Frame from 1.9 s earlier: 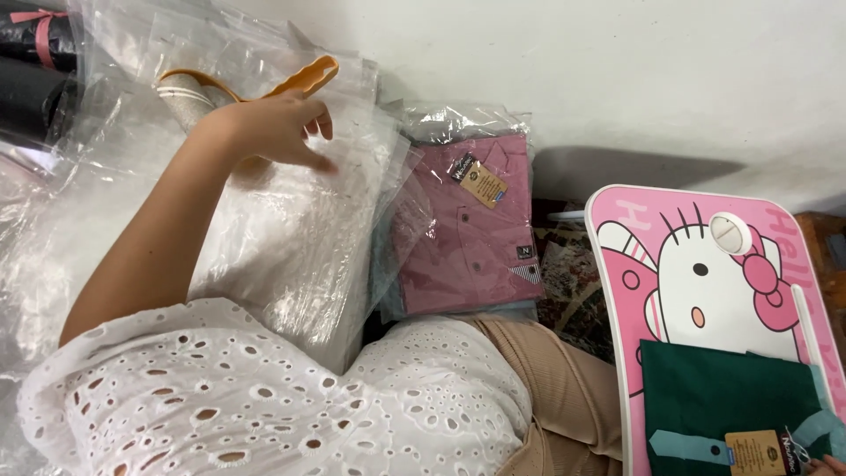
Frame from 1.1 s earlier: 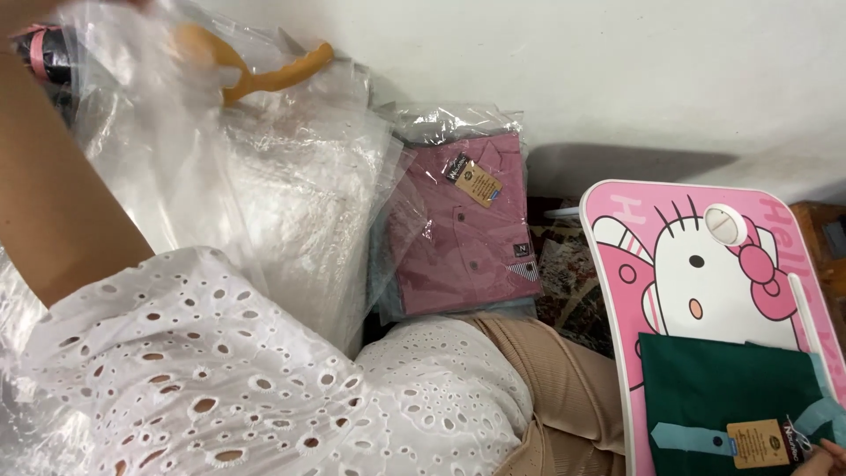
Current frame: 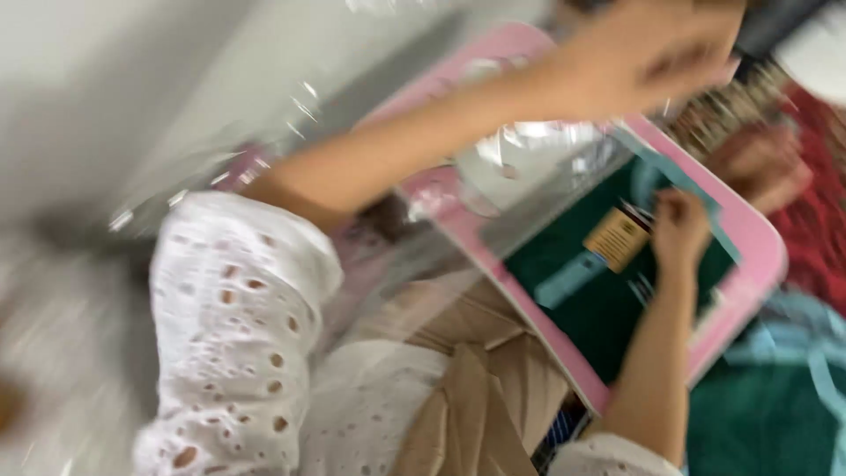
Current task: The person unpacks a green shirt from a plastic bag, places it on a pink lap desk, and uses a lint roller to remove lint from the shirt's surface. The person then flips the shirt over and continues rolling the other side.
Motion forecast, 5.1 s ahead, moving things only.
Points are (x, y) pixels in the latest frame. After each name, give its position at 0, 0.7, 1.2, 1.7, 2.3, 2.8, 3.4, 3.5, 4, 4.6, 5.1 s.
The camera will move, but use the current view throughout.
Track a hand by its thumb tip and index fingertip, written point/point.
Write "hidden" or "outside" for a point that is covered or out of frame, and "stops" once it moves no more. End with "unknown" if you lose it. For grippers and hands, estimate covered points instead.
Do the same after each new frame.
folded green shirt with tag: (619, 264) (692, 216) (598, 226) (599, 227) (649, 176) (597, 250) (674, 209) (663, 211) (607, 269) (617, 277) (612, 217)
clear plastic bag: (489, 198) (572, 227) (514, 149) (506, 140) (511, 118) (511, 125) (527, 119) (532, 117) (553, 131) (571, 163) (595, 205)
left hand: (725, 91)/(692, 86) (596, 319)/(628, 255) (538, 220)/(536, 199) (530, 221)/(549, 204) (550, 185)/(549, 194) (552, 160)/(561, 171) (585, 159)/(598, 161) (590, 157)/(604, 156) (635, 201)/(666, 181) (633, 232)/(660, 232) (652, 311)/(688, 306)
right hand: (667, 204)/(660, 197) (743, 236)/(741, 228) (611, 309)/(630, 292) (530, 320)/(550, 280) (619, 216)/(645, 201) (599, 292)/(614, 291) (639, 299)/(652, 309) (633, 300)/(649, 306) (584, 298)/(595, 289) (617, 301)/(614, 303) (593, 295)/(600, 277)

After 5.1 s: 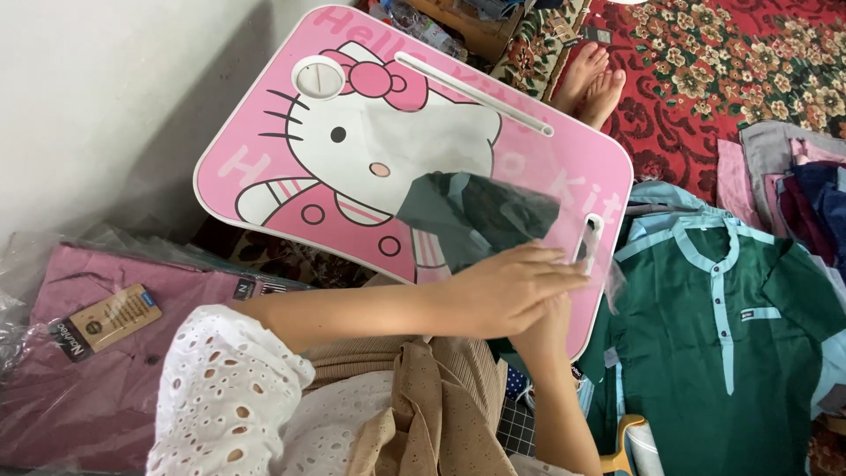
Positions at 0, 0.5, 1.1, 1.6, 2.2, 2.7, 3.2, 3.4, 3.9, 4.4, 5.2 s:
folded green shirt with tag: (492, 231) (477, 197) (480, 214) (497, 178) (487, 192) (486, 188) (479, 173) (481, 181) (450, 218) (462, 211) (484, 248)
clear plastic bag: (482, 212) (497, 216) (506, 226) (520, 211) (493, 205) (494, 205) (485, 190) (486, 192) (466, 222) (476, 208) (488, 240)
left hand: (561, 303)/(591, 285) (572, 344)/(601, 327) (440, 219)/(387, 179) (467, 234)/(460, 215) (454, 234)/(458, 225) (467, 264)/(451, 231) (467, 273)/(444, 227) (469, 285)/(453, 242) (467, 275)/(473, 232) (475, 240)/(436, 191) (520, 158)/(511, 130)
right hand: (519, 285)/(520, 264) (478, 212)/(506, 199) (497, 220)/(530, 213) (507, 198)/(526, 202) (482, 250)/(471, 230) (457, 257)/(459, 216) (466, 231)/(465, 195) (520, 224)/(544, 196) (535, 186)/(528, 169) (559, 200)/(580, 174) (544, 166)/(544, 160)

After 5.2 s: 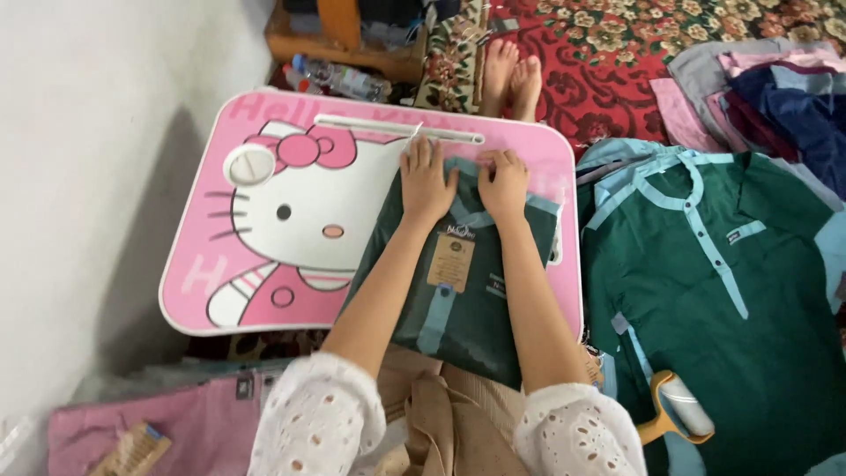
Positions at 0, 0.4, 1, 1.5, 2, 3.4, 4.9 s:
folded green shirt with tag: (456, 264) (458, 280) stops
clear plastic bag: (457, 255) (459, 270) stops
left hand: (457, 171)/(439, 147) (453, 186)/(440, 160) (450, 189)/(439, 167) stops
right hand: (484, 168)/(482, 162) (482, 181)/(476, 173) (476, 187)/(472, 178) stops

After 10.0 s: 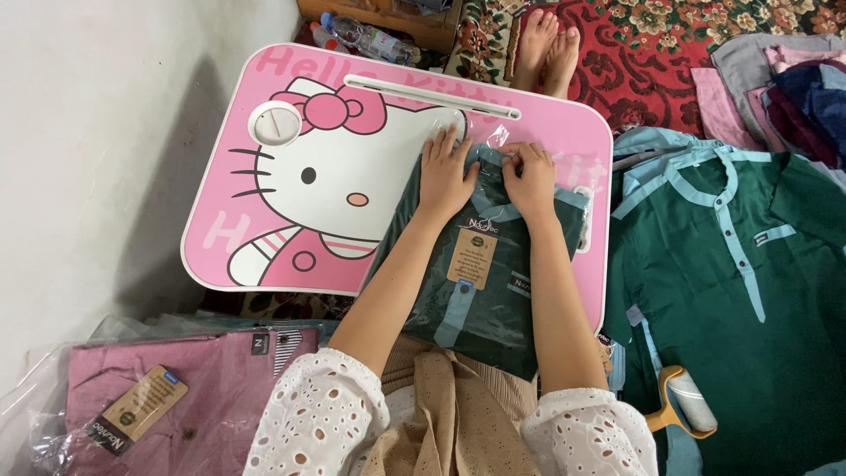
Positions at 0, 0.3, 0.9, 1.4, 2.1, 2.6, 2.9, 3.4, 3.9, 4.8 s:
folded green shirt with tag: (475, 260) (474, 261) (475, 260) (478, 260) (579, 268) (386, 335) outside outside (125, 460) hidden
clear plastic bag: (476, 251) (476, 252) (477, 251) (480, 250) (584, 258) (385, 321) outside outside (117, 455) hidden
left hand: (479, 163)/(471, 139) (479, 163)/(472, 139) (479, 162)/(472, 139) (480, 163)/(468, 134) (429, 189)/(422, 157) (332, 277)/(332, 225) outside (271, 411)/(267, 348) (473, 415)/(481, 364) (507, 347)/(503, 321)
right hand: (508, 161)/(502, 152) (507, 161)/(502, 152) (508, 160)/(502, 151) (496, 185)/(499, 160) (536, 315)/(554, 281) (479, 313)/(484, 275) (301, 320)/(268, 312) (279, 388)/(241, 363) (338, 349)/(322, 334) (640, 336)/(657, 337)

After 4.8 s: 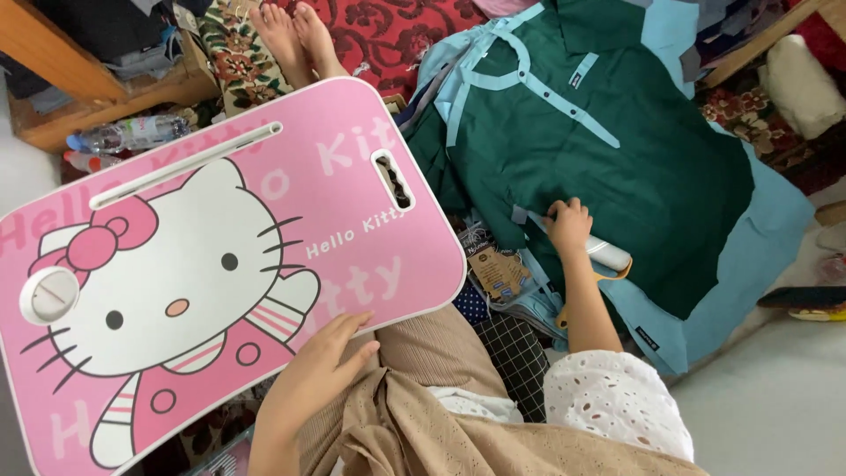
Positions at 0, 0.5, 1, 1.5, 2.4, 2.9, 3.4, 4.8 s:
green shirt with light blue trim: (601, 145) (601, 142) (533, 166) (489, 141) (165, 272) (191, 276) (203, 270) (203, 270)
left hand: (377, 342)/(374, 315) (405, 337)/(405, 308) (525, 206)/(478, 144) (377, 59)/(386, 28) outside/(14, 428) outside (271, 267)/(227, 239) (256, 295)/(214, 271)
right hand: (541, 218)/(553, 209) (594, 161)/(589, 171) (544, 137)/(544, 144) (572, 167)/(563, 146) (423, 249)/(380, 256) (419, 290)/(398, 289) (357, 272)/(352, 227) (455, 253)/(458, 215)

